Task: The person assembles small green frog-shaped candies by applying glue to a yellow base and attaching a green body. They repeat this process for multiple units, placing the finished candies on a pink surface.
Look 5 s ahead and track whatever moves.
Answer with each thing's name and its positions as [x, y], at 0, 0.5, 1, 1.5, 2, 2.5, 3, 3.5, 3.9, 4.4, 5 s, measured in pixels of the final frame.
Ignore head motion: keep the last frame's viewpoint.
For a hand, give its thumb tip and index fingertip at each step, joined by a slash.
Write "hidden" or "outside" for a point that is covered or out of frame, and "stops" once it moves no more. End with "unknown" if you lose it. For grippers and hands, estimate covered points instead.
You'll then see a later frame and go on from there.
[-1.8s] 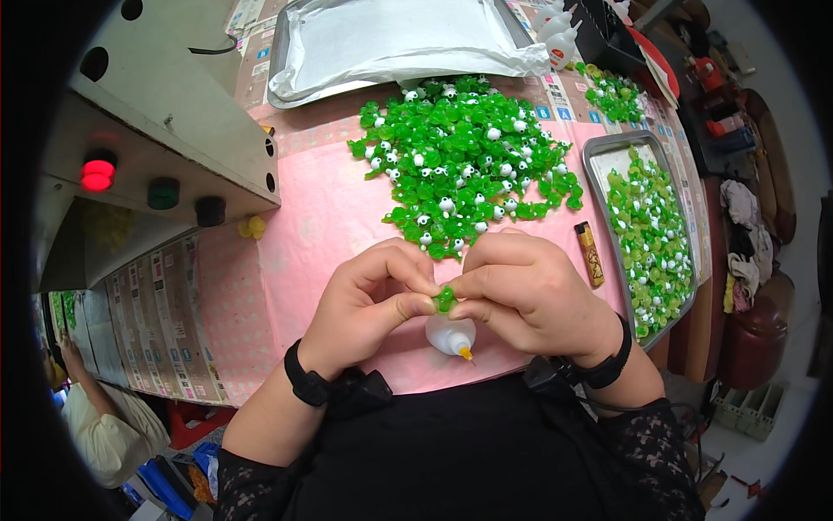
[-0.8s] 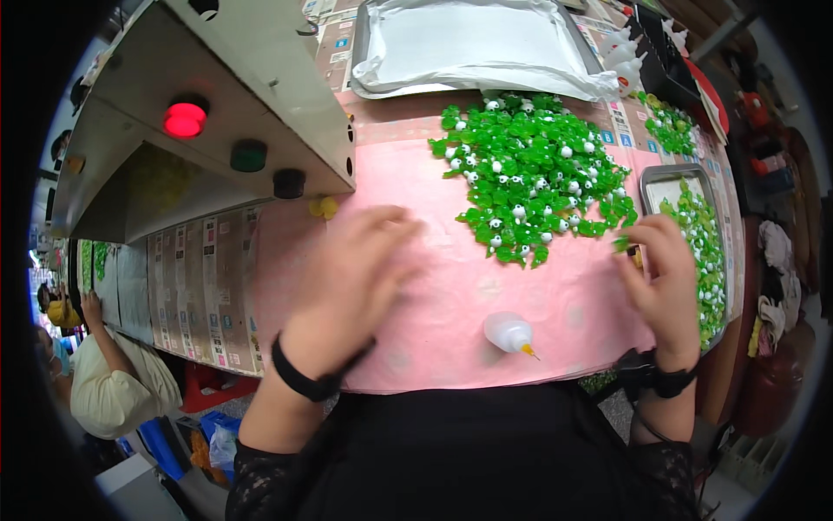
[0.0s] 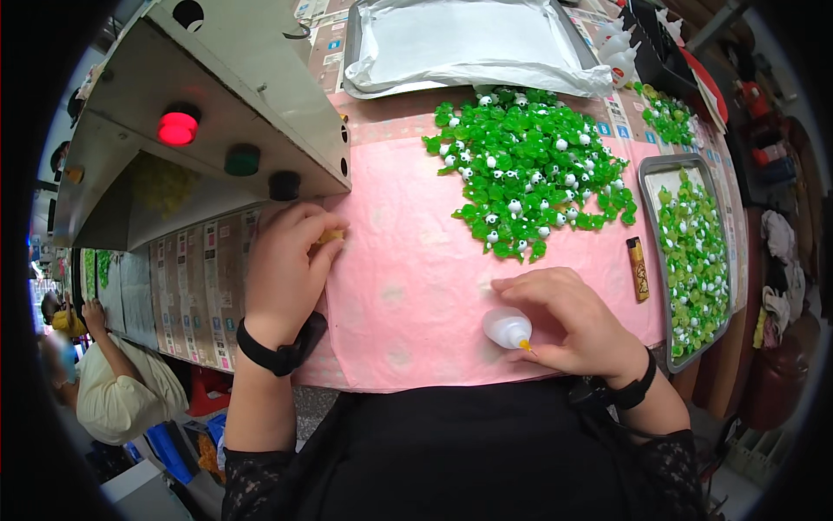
white glue bottle with orange nozzle: [508, 328] [547, 297] [577, 273] [588, 269] [605, 275] [605, 269] [598, 285] [569, 308] [571, 307] [580, 309] [569, 298]
yellow cup-shaped base: hidden hidden hidden [484, 281] [460, 282] [464, 283] [467, 290] [468, 291] [469, 291] [470, 295] [470, 297]
left hand: [337, 244]/[339, 228] [334, 240]/[337, 225] [375, 267]/[389, 254] [473, 291]/[487, 263] [456, 283]/[468, 261] [451, 281]/[466, 258] [441, 284]/[474, 264] [445, 286]/[475, 267] [445, 285]/[477, 268] [447, 285]/[482, 272] [451, 283]/[488, 279]
right hand: [522, 341]/[512, 299] [543, 318]/[537, 280] [563, 298]/[565, 246] [577, 294]/[593, 250] [612, 300]/[618, 250] [619, 289]/[616, 247] [586, 319]/[610, 261] [541, 327]/[578, 285] [545, 326]/[577, 285] [555, 324]/[586, 287] [550, 317]/[577, 276]

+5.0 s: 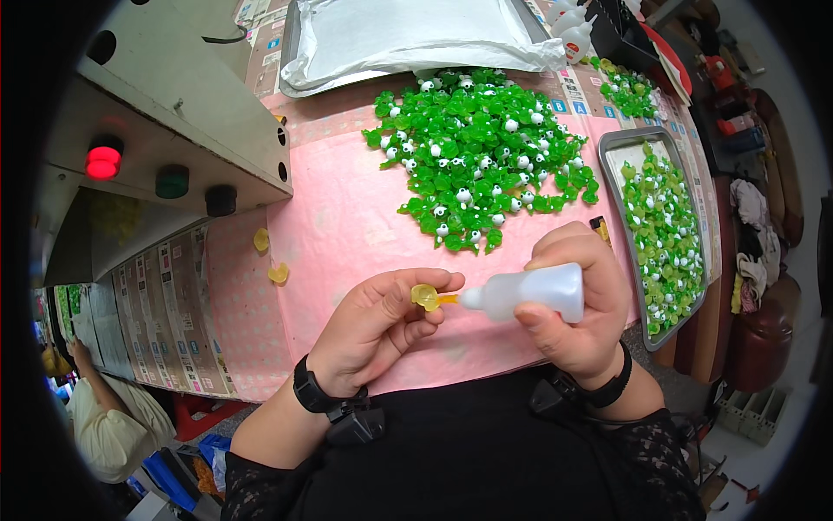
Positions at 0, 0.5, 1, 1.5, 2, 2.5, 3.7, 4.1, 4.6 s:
white glue bottle with orange nozzle: [528, 293] [544, 286] [527, 295] [468, 333] stops
yellow cup-shaped base: [424, 297] [425, 293] [400, 267] [408, 257] [420, 260] [445, 268] [438, 272] [452, 273] [459, 278]
green and white frog body: hidden hidden hidden hidden [502, 255] [457, 270] [444, 273] [458, 272] [458, 272]
left hand: [402, 284]/[443, 275] [402, 278]/[443, 270] [369, 256]/[407, 239] [377, 246]/[413, 230] [391, 255]/[424, 233] [435, 269]/[449, 234] [440, 268]/[432, 213] [447, 282]/[439, 246] [444, 285]/[441, 264]
right hand: [510, 314]/[536, 268] [532, 308]/[553, 260] [524, 317]/[516, 269] [514, 262]/[512, 239] [502, 267]/[496, 244] [478, 285]/[473, 268] [460, 284]/[453, 259] [465, 287]/[461, 257] [472, 285]/[467, 260]

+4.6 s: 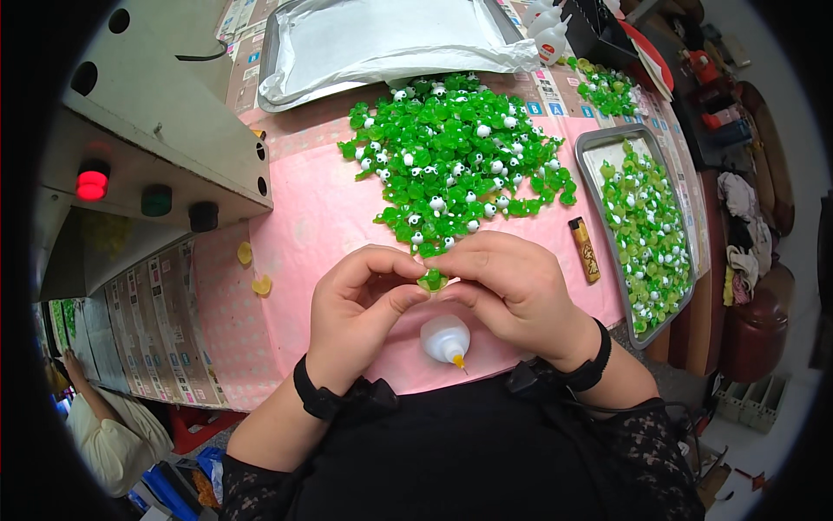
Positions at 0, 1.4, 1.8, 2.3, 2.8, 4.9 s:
left hand: [420, 293]/[416, 272] [425, 302]/[425, 295] [424, 303]/[421, 297] [423, 301]/[422, 298] [424, 300]/[419, 293] [301, 293]/[309, 279]
right hand: [447, 292]/[440, 267] [455, 300]/[444, 284] [454, 304]/[446, 286] [450, 303]/[443, 286] [447, 304]/[448, 287] [486, 352]/[472, 303]

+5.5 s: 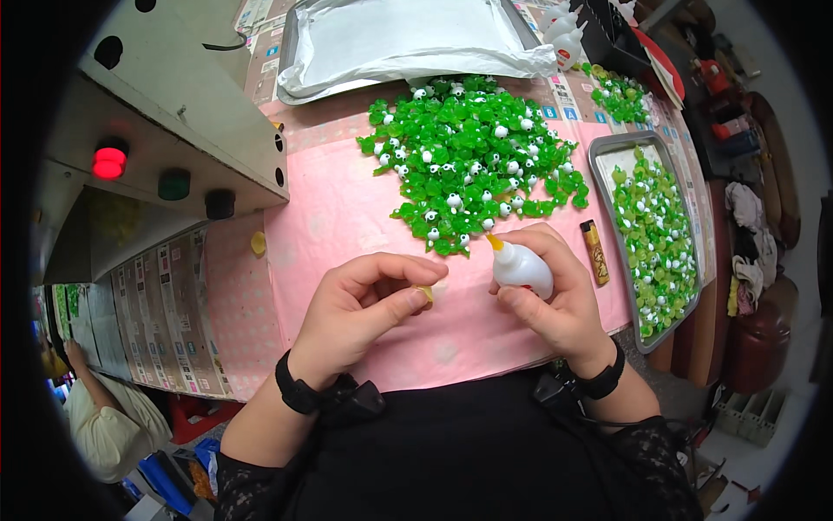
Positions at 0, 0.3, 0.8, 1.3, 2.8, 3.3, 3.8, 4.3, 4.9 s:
white glue bottle with orange nozzle: [521, 268] [517, 263] [531, 266] [528, 302] [533, 299] [552, 269] [455, 327] stops
yellow cup-shaped base: [426, 296] [435, 294] [421, 284] [425, 288] [426, 295] [423, 291] [395, 251] [404, 245] [436, 253]
left hand: [420, 293]/[432, 277] [422, 294]/[436, 275] [394, 279]/[425, 258] [397, 287]/[428, 263] [397, 278]/[442, 277] [396, 277]/[436, 270] [361, 240]/[398, 225] [372, 238]/[406, 222] [413, 252]/[438, 226]
right hand: [501, 296]/[499, 245] [505, 288]/[510, 237] [518, 299]/[538, 245] [506, 323]/[538, 276] [513, 316]/[542, 273] [537, 294]/[557, 250] [485, 338]/[468, 302] [512, 195]/[508, 182] [508, 240]/[520, 227]

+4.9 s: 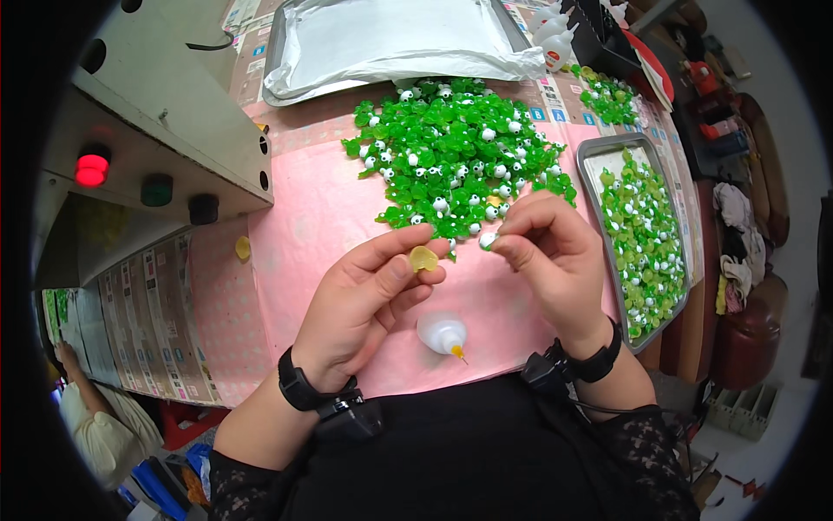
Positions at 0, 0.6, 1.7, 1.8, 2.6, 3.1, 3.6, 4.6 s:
yellow cup-shaped base: [422, 259] [428, 266] [426, 273] [428, 277] [430, 295] stops
green and white frog body: [489, 241] [436, 263] [427, 265] [428, 269] [432, 287] stops
left hand: [399, 257]/[424, 230] [424, 277]/[429, 231] [416, 278]/[408, 262] [418, 280]/[409, 264] [422, 299]/[414, 286] stops
right hand: [495, 245]/[507, 232] [438, 290]/[456, 272] [435, 284]/[434, 254] [437, 285]/[435, 261] [447, 298]/[439, 283] stops

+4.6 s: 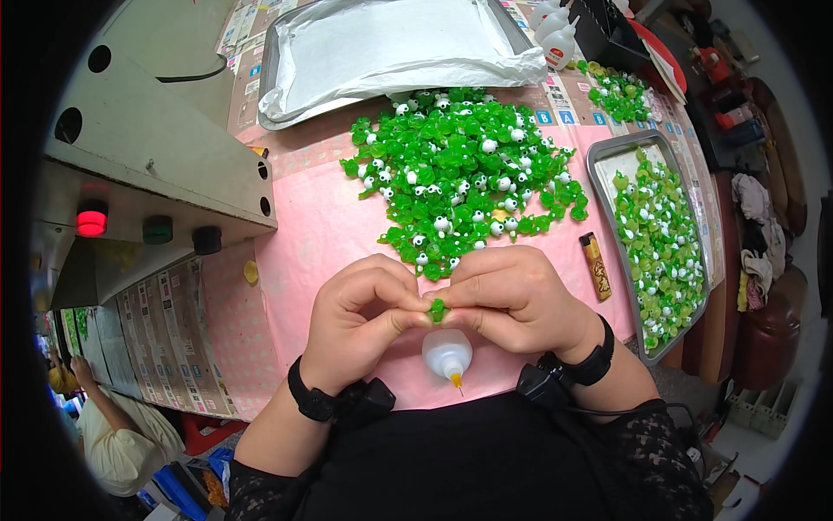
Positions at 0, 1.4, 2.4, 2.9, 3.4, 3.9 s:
white glue bottle with orange nozzle: [446, 354] [446, 354] [446, 354] [446, 354] [521, 290] [527, 321]
yellow cup-shaped base: [250, 272] hidden hidden hidden [409, 309] [411, 311]
green and white frog body: [437, 309] [606, 229] hidden hidden hidden hidden
left hand: [428, 320]/[417, 314] [243, 280]/[242, 255] [284, 286]/[293, 275] [380, 303]/[395, 283] [388, 311]/[411, 276] [383, 310]/[418, 281]
right hand: [454, 317]/[441, 303] [607, 249]/[615, 229] [657, 239]/[660, 227] [517, 358]/[512, 310] [503, 315]/[502, 266] [501, 353]/[538, 291]

